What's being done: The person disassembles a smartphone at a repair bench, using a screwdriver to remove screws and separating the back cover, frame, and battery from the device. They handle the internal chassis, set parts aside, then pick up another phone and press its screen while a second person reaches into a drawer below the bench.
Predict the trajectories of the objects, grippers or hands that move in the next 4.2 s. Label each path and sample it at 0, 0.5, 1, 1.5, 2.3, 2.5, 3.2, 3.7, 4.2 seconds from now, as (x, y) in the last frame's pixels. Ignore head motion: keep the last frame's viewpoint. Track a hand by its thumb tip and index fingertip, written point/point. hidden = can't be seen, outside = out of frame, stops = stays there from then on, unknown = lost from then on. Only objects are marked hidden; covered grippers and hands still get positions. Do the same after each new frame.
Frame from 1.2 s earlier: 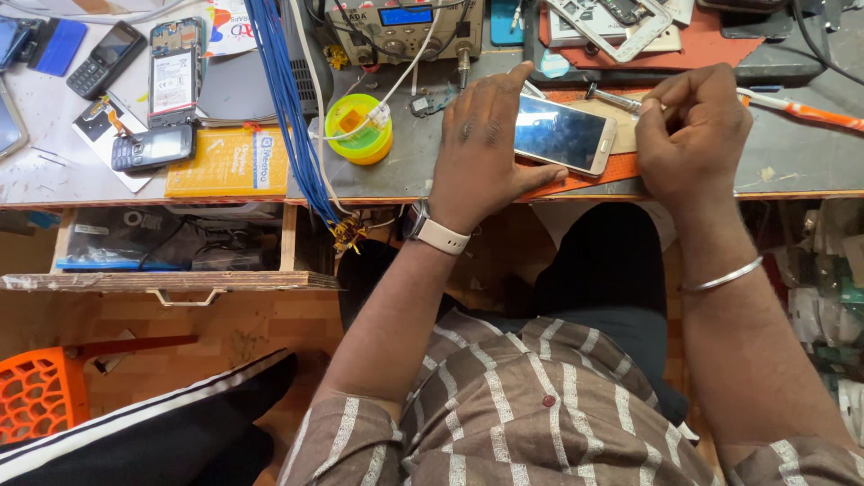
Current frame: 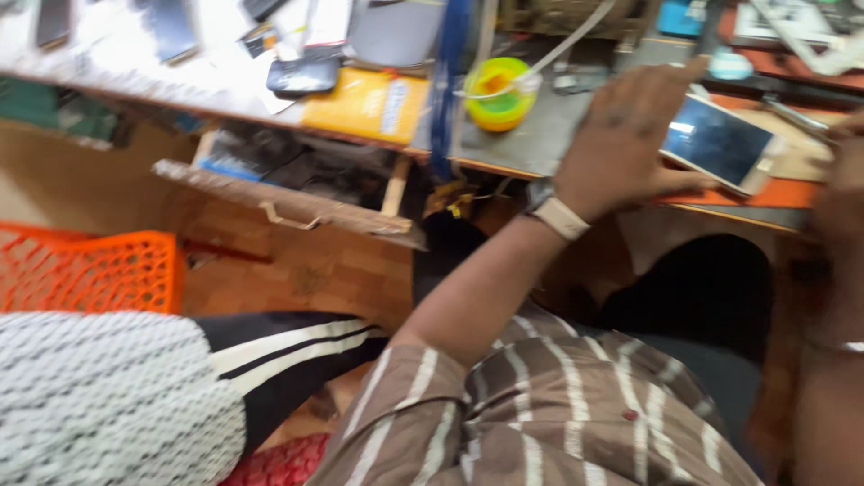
slim metal screwdriver: (799, 120) (799, 120) (799, 120) (799, 120) (799, 120) (799, 120) hidden hidden outside
left hand: (709, 186)/(702, 59) (714, 181)/(702, 51) (713, 182)/(698, 47) (707, 180)/(700, 47) (710, 188)/(710, 49) (711, 188)/(708, 51) (668, 180)/(685, 64) (661, 152)/(683, 50) (685, 186)/(689, 75)

